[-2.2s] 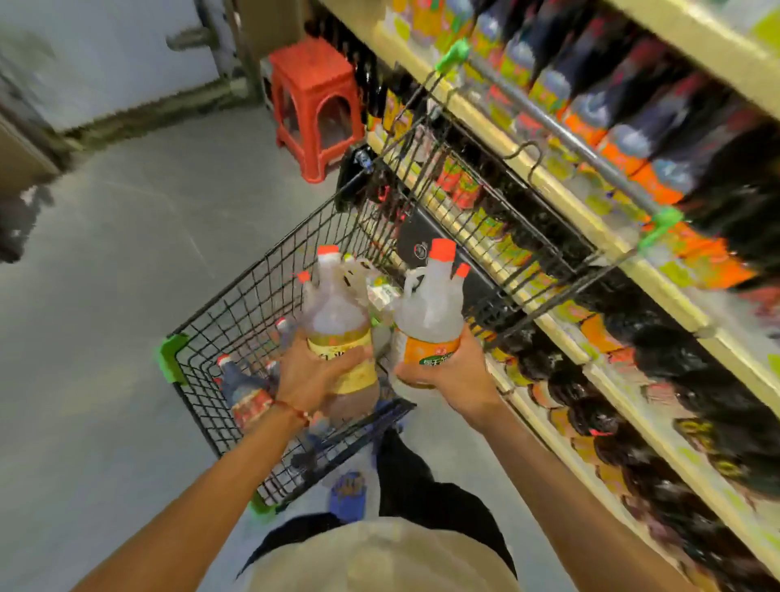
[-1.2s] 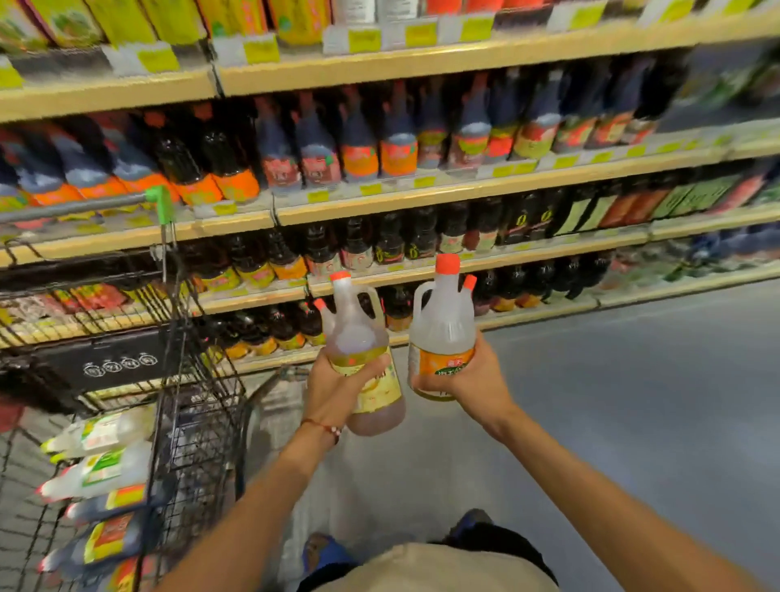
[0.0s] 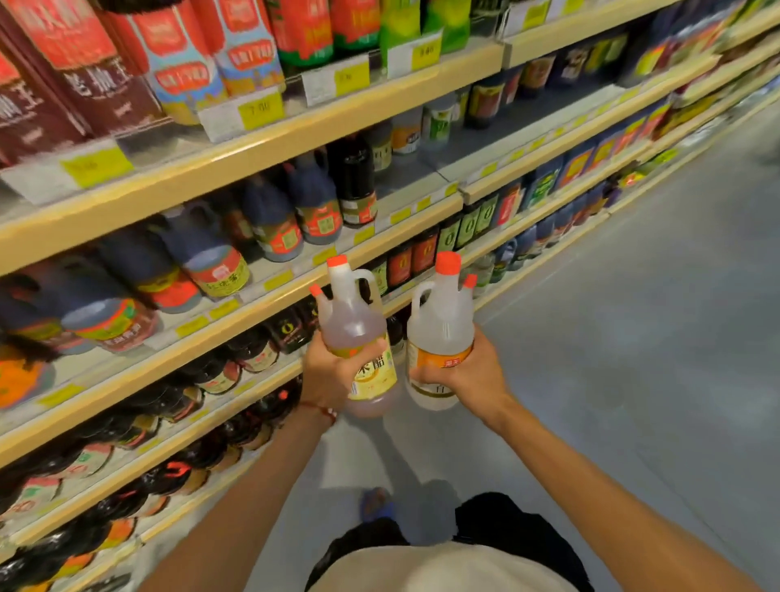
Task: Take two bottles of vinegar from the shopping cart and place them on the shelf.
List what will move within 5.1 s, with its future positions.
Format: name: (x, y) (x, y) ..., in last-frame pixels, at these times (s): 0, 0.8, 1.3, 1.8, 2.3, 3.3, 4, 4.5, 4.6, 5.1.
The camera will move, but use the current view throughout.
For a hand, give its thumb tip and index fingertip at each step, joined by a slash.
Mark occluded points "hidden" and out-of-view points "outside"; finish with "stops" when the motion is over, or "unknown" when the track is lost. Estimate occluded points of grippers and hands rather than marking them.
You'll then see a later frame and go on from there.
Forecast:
amber vinegar jug with pale yellow label: (360, 345) (473, 263) (452, 224) (448, 190) (426, 161) (394, 167) (390, 176) stops
clear vinegar jug with orange label: (440, 338) (549, 203) (517, 176) (508, 148) (486, 136) (471, 143) (485, 143) (498, 146) (503, 146) (516, 141)
left hand: (385, 346)/(356, 332) (518, 250)/(469, 251) (491, 212)/(448, 211) (486, 186)/(447, 172) (465, 163)/(420, 141) (427, 171)/(389, 153) (414, 188)/(394, 174) (498, 188)/(478, 157) (508, 185)/(479, 160) (523, 174)/(490, 153)
right hand: (414, 379)/(442, 330) (542, 244)/(524, 213) (504, 216)/(501, 183) (499, 189)/(496, 150) (470, 173)/(480, 127) (454, 177)/(468, 136) (466, 180)/(478, 141) (497, 184)/(479, 154) (507, 181)/(485, 152) (518, 172)/(502, 141)

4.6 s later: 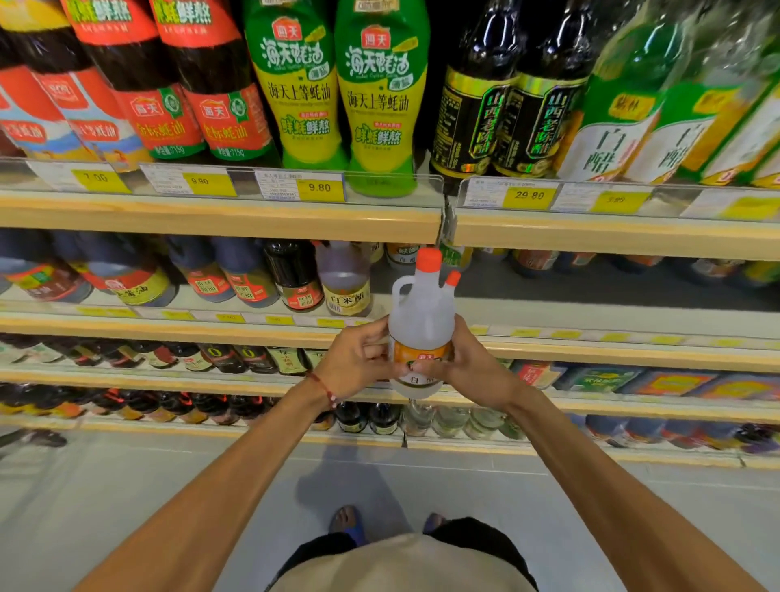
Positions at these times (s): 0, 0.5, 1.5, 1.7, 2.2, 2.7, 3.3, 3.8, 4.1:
clear vinegar jug with orange label: (422, 327) (456, 329) (407, 264) (403, 260) (403, 269) (403, 269) hidden hidden hidden
left hand: (408, 374)/(407, 322) (452, 372)/(434, 320) (394, 290)/(387, 262) (392, 289)/(382, 264) (395, 324)/(388, 296) (290, 414)/(261, 393) outside outside outside
right hand: (413, 369)/(428, 316) (450, 365)/(459, 316) (402, 288)/(421, 280) (407, 288)/(423, 276) (419, 334)/(421, 311) (318, 405)/(326, 373) outside outside outside

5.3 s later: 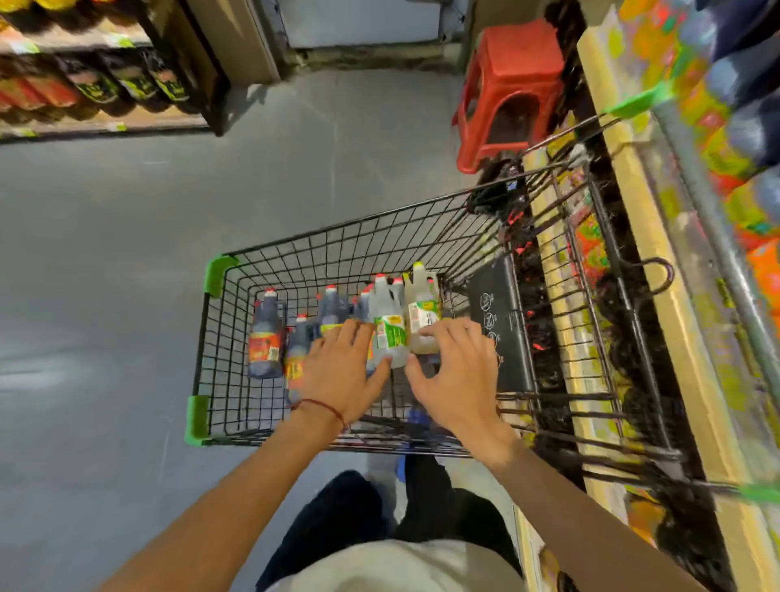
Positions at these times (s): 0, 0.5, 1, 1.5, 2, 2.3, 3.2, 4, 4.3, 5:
clear vinegar jug with green label and red cap: (388, 326) (388, 326) (382, 319) (358, 320) (364, 312) (378, 309) (482, 582) outside hidden hidden
pale vinegar jug with yellow cap: (423, 311) (423, 311) (424, 309) (426, 313) (444, 318) (454, 334) outside outside hidden hidden
left hand: (389, 351)/(370, 332) (402, 329)/(372, 314) (402, 324)/(370, 327) (375, 323)/(345, 321) (390, 322)/(358, 310) (396, 334)/(371, 299) outside/(497, 563) outside unknown
right hand: (412, 352)/(425, 338) (416, 323)/(430, 315) (409, 317)/(441, 310) (404, 326)/(438, 309) (412, 333)/(455, 310) (419, 356)/(467, 319) outside unknown

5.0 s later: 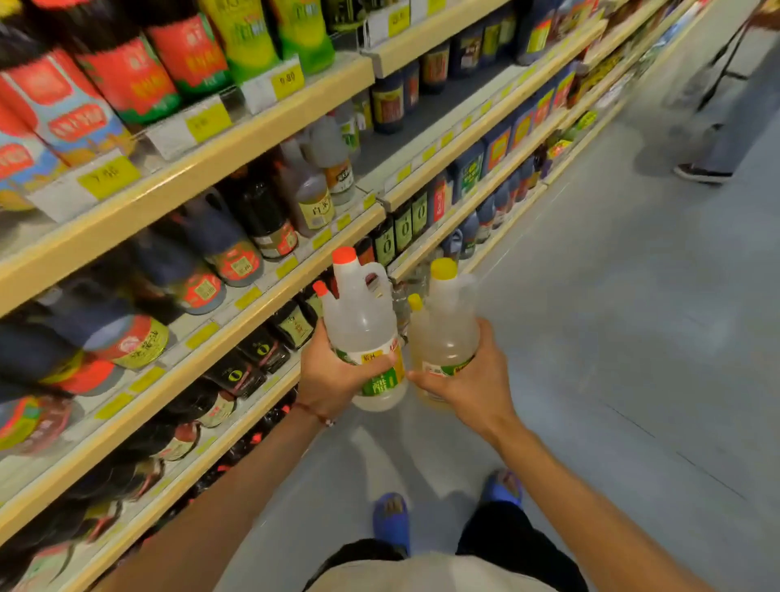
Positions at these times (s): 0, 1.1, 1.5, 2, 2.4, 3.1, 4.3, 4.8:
clear vinegar jug with green label and red cap: (366, 333) (410, 199) (410, 188) (418, 172) (395, 138) (363, 145) (363, 157) (363, 157)
pale vinegar jug with yellow cap: (444, 336) (479, 158) (462, 142) (470, 114) (454, 99) (442, 104) (458, 107) (477, 105)
left hand: (395, 356)/(357, 318) (449, 186)/(405, 182) (448, 171)/(407, 163) (458, 146)/(414, 152) (432, 126)/(389, 113) (401, 141)/(368, 145) (463, 160)/(440, 140) (485, 140)/(460, 128)
right hand: (410, 374)/(456, 317) (463, 201)/(472, 164) (454, 184)/(451, 149) (463, 153)/(453, 118) (443, 136)/(443, 94) (427, 136)/(435, 98) (453, 143)/(447, 113) (486, 127)/(464, 112)

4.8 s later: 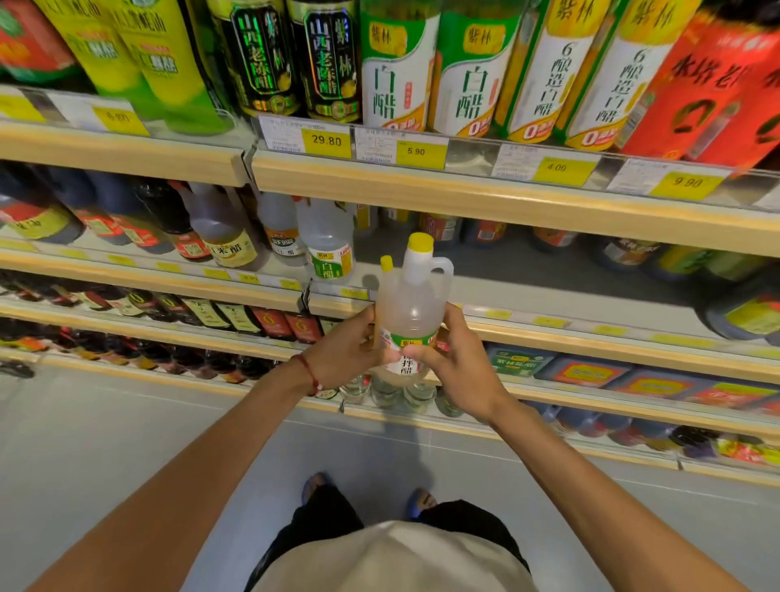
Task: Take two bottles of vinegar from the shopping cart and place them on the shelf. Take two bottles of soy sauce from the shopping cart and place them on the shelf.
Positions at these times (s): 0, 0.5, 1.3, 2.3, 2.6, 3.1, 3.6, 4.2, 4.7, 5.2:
pale vinegar jug with yellow cap: (409, 314) (410, 277) (398, 227) (383, 233) (383, 233) (383, 233) hidden hidden hidden hidden
left hand: (401, 357)/(404, 315) (387, 302)/(384, 264) (373, 252)/(370, 259) (380, 292)/(372, 266) (352, 319)/(332, 294) (194, 418)/(158, 402) outside outside outside outside
right hand: (403, 347)/(424, 304) (409, 306)/(433, 268) (394, 251)/(409, 267) (397, 299)/(410, 274) (371, 320)/(385, 293) (221, 412)/(234, 373) outside outside outside outside

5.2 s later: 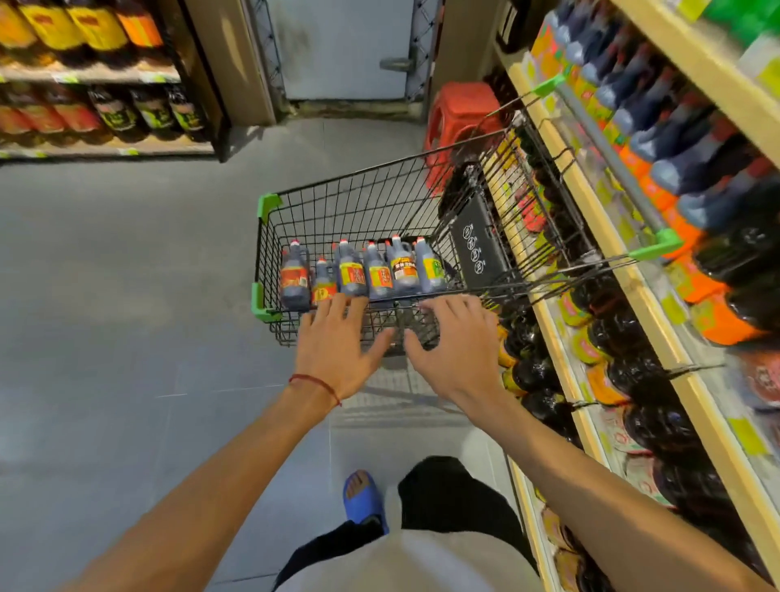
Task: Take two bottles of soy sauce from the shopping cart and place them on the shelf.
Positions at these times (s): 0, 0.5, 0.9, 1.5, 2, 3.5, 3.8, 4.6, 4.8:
dark sauce jug with red label and barcode: (294, 277) (294, 277) (294, 277) (294, 277) (294, 277) (304, 277) (303, 277) (326, 239) (339, 221)
dark sauce jug with yellow circle on red label: (323, 286) (323, 286) (323, 286) (323, 286) (324, 291) (351, 267) (354, 266) (375, 245) (387, 232)
left hand: (386, 326)/(361, 303) (342, 242)/(328, 236) (317, 257)/(306, 259) (305, 292)/(286, 279) (304, 294)/(287, 279) (318, 290)/(288, 278) (321, 281)/(291, 282) (344, 246)/(319, 241) (354, 232)/(335, 225)
right hand: (410, 325)/(423, 305) (366, 225)/(377, 222) (342, 243)/(351, 241) (320, 291)/(336, 291) (309, 306)/(334, 300) (338, 276)/(362, 265) (341, 272)/(361, 264) (360, 257)/(381, 241) (361, 244)/(391, 232)

